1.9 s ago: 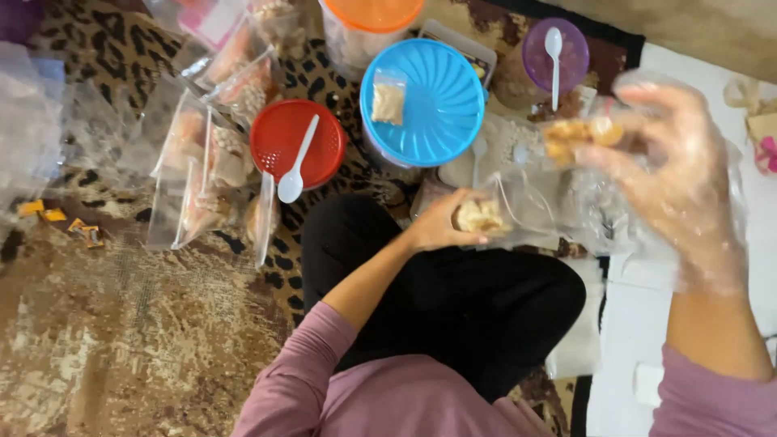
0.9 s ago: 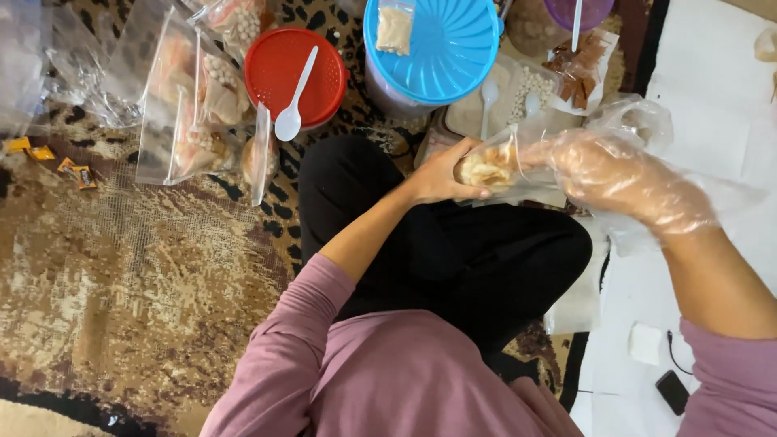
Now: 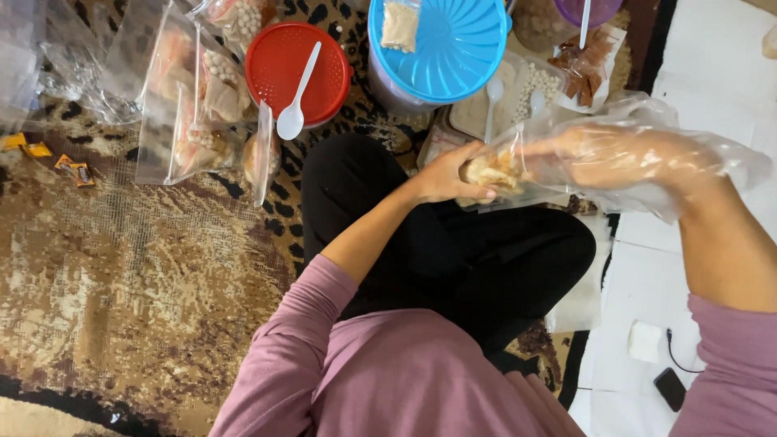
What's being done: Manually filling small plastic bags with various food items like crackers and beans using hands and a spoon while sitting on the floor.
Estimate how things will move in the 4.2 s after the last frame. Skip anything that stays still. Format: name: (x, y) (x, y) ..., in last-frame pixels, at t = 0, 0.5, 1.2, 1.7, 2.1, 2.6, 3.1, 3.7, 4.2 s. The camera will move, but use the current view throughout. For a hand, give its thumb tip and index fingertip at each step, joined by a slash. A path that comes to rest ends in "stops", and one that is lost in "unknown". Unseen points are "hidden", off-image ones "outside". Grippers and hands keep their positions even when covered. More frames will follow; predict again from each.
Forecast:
clear zip bag of snacks: (509, 169) (508, 160) (507, 153) (508, 153) (512, 176) (508, 177) (505, 168) (469, 168) (473, 162)
golden fried crackers: (510, 161) (510, 144) (503, 133) (505, 137) (515, 161) (515, 155) (509, 144) hidden hidden
left hand: (494, 196)/(495, 159) (494, 186)/(495, 155) (494, 179)/(492, 153) (500, 184)/(491, 157) (499, 205)/(508, 173) (491, 214)/(505, 169) (492, 205)/(499, 162) (484, 184)/(483, 149) (493, 186)/(486, 156)
right hand: (571, 164)/(502, 150) (592, 136)/(540, 131) (534, 141)/(538, 128) (528, 139)/(534, 136) (531, 148)/(533, 155) (551, 133)/(542, 140) (544, 143)/(555, 139) (382, 15)/outside (415, 5)/(422, 3)

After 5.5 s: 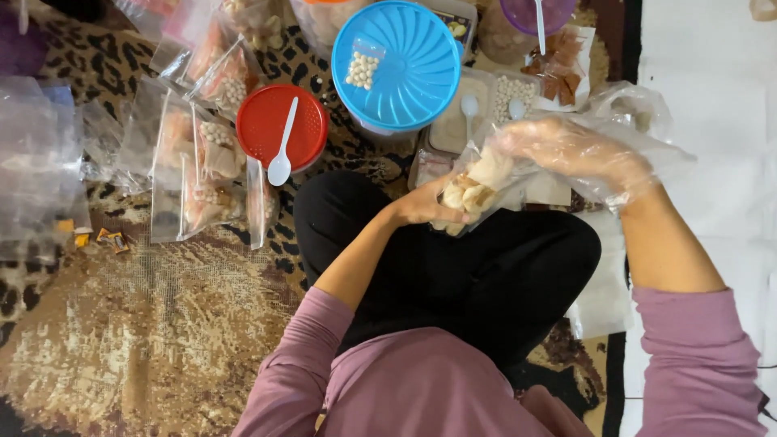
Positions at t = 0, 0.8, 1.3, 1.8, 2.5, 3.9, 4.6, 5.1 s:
clear zip bag of snacks: (482, 188) (471, 191) (469, 193) (469, 191) (464, 190) (455, 183) (444, 213) (461, 182)
small sachet of beige powder: (490, 166) (469, 179) (461, 190) (460, 186) (448, 188) (456, 173) (454, 177) (453, 180)
small sachet of white beans: (362, 67) (362, 67) (362, 67) (362, 67) (362, 67) (362, 67) (357, 88) (545, 100)
left hand: (470, 220)/(480, 170) (474, 217)/(473, 169) (467, 222)/(476, 184) (473, 215)/(473, 172) (474, 213)/(477, 171) (468, 197)/(461, 164) (466, 195)/(464, 182) (465, 202)/(465, 173)
right hand: (509, 149)/(495, 137) (480, 157)/(481, 157) (482, 187)/(464, 174) (481, 173)/(471, 168) (461, 174)/(455, 168) (376, 49)/(379, 28) (339, 86)/(362, 68) (540, 97)/(542, 82)

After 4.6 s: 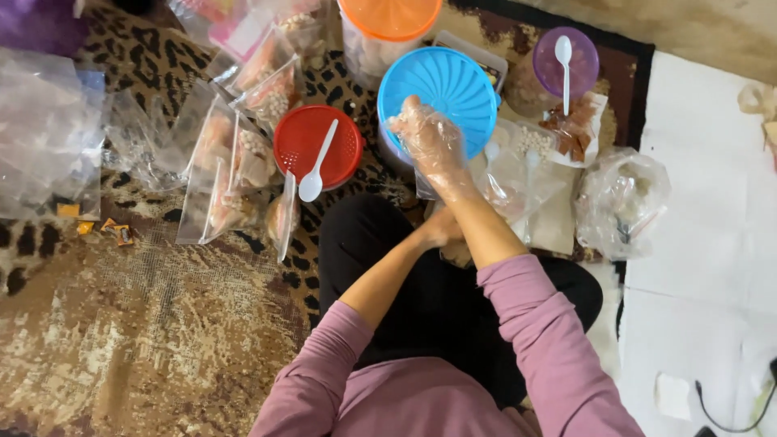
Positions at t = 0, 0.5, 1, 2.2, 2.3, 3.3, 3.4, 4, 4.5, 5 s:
clear zip bag of snacks: (459, 249) (489, 225) (493, 234) (487, 241) (486, 240) (480, 238) stops
small sachet of beige powder: (480, 218) (480, 222) (479, 227) (478, 240) (477, 240) hidden hidden hidden (472, 223) (475, 225)
small sachet of white beans: (402, 124) (591, 167) (548, 202) (510, 234) (510, 236) (486, 246) (487, 246) (489, 244) (494, 236) (486, 243)
left hand: (483, 235)/(481, 221) (493, 244)/(491, 216) (497, 246)/(496, 225) (480, 213)/(496, 203) (480, 213)/(497, 203) (472, 204)/(489, 205) (473, 205)/(489, 203) (485, 224)/(486, 179) (492, 245)/(483, 181) (478, 210)/(488, 188)
right hand: (386, 119)/(411, 107) (589, 164)/(592, 151) (561, 197)/(550, 193) (515, 212)/(507, 222) (509, 220)/(501, 236) (508, 229)/(519, 214) (513, 222)/(517, 213) (505, 213)/(496, 201) (511, 218)/(508, 218) (502, 215)/(510, 216)

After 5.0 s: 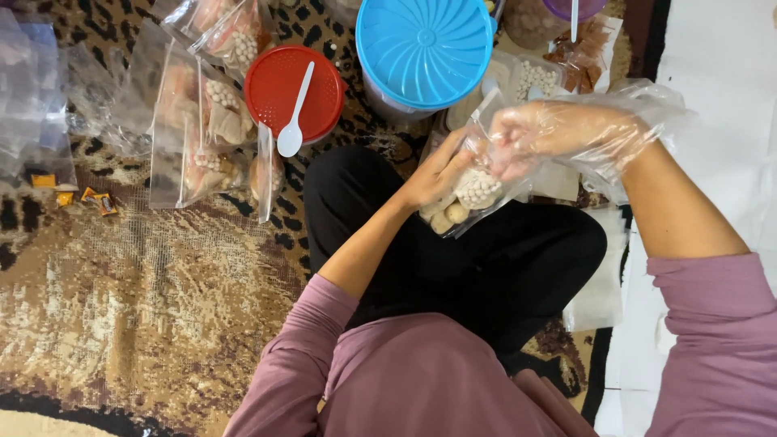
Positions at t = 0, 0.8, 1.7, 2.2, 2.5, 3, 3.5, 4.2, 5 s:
clear zip bag of snacks: (476, 177) (476, 178) (477, 174) (475, 177) (477, 172) (487, 167) (485, 166) (486, 163) (490, 139)
small sachet of beige powder: (467, 169) (473, 173) (469, 170) (466, 173) (466, 167) (470, 168) (466, 169) (465, 164) (472, 144)
small sachet of white beans: (478, 187) (485, 186) (484, 181) (477, 181) (483, 175) (492, 180) (488, 180) (489, 173) (490, 152)
left hand: (470, 152)/(481, 127) (488, 204)/(485, 123) (489, 198)/(486, 130) (490, 208)/(488, 128) (491, 196)/(484, 124) (490, 199)/(487, 125) (494, 200)/(487, 125) (493, 195)/(481, 124) (500, 162)/(475, 112)
right hand: (495, 154)/(505, 155) (498, 169)/(513, 195) (501, 163)/(489, 173) (500, 162)/(487, 183) (512, 136)/(500, 141) (518, 133)/(539, 143) (510, 154)/(514, 149) (568, 91)/(562, 86) (596, 71)/(594, 76)

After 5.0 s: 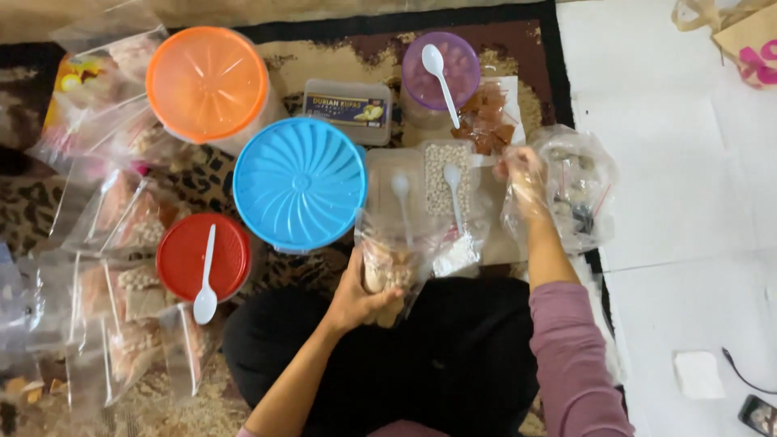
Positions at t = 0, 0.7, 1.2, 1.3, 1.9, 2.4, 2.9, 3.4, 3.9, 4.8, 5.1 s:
clear zip bag of snacks: (393, 265) (398, 261) (372, 285) (373, 290) (374, 303) (390, 318) (379, 323) (372, 326) (365, 326) (372, 323) (367, 333)
small sachet of beige powder: (375, 274) (379, 269) (359, 290) (359, 295) (358, 311) (368, 317) (357, 322) (352, 326) (346, 321) (352, 317) hidden
small sachet of white beans: (396, 278) (401, 272) (379, 292) (380, 297) (380, 312) (392, 322) (383, 329) (378, 335) (373, 326) (374, 325) (373, 347)
small sachet of red chili powder: hidden (502, 113) (496, 232) (480, 264) (460, 297) (491, 281) (387, 293) (384, 333) (382, 325) (386, 339) (388, 342)
left hand: (404, 291)/(375, 236) (408, 286)/(384, 239) (393, 305)/(360, 252) (394, 314)/(358, 258) (395, 330)/(356, 262) (398, 344)/(373, 271) (383, 351)/(364, 275) (375, 359)/(359, 271) (371, 348)/(355, 270) (377, 344)/(361, 266) (365, 339)/(363, 276)
right hand: (503, 148)/(504, 151) (503, 119)/(506, 126) (486, 228)/(506, 201) (461, 269)/(489, 236) (458, 300)/(461, 281) (502, 285)/(511, 282) (388, 283)/(379, 278) (381, 335)/(392, 313) (380, 309)/(399, 319) (377, 336)/(376, 333) (386, 335)/(389, 328)

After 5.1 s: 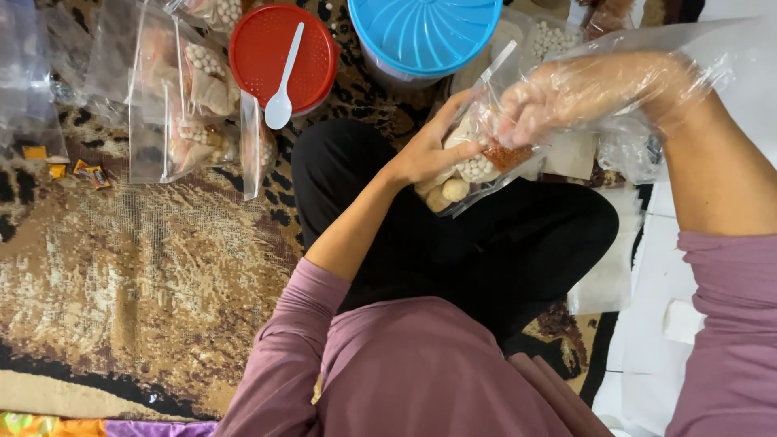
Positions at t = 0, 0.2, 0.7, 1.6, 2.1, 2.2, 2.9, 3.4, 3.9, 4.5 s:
small sachet of white beans: (477, 166) (477, 167) (470, 166) (460, 166) (458, 164) (457, 164) (460, 165) (454, 161) (457, 161) (460, 157)
small sachet of red chili powder: (506, 154) (508, 158) (500, 163) (486, 167) (481, 166) (480, 168) (482, 171) (472, 167) (478, 167) (479, 171)
left hand: (480, 149)/(484, 93) (466, 121)/(462, 123) (463, 115)/(459, 125) (462, 113)/(457, 125) (462, 112)/(456, 124) stops
right hand: (513, 141)/(506, 145) (519, 149)/(518, 156) (511, 151)/(489, 158) (504, 153)/(482, 150) (503, 153)/(483, 146) (500, 157)/(482, 151) (499, 159)/(496, 158) (493, 151)/(484, 151) (502, 153)/(508, 148) (494, 158)/(501, 161)

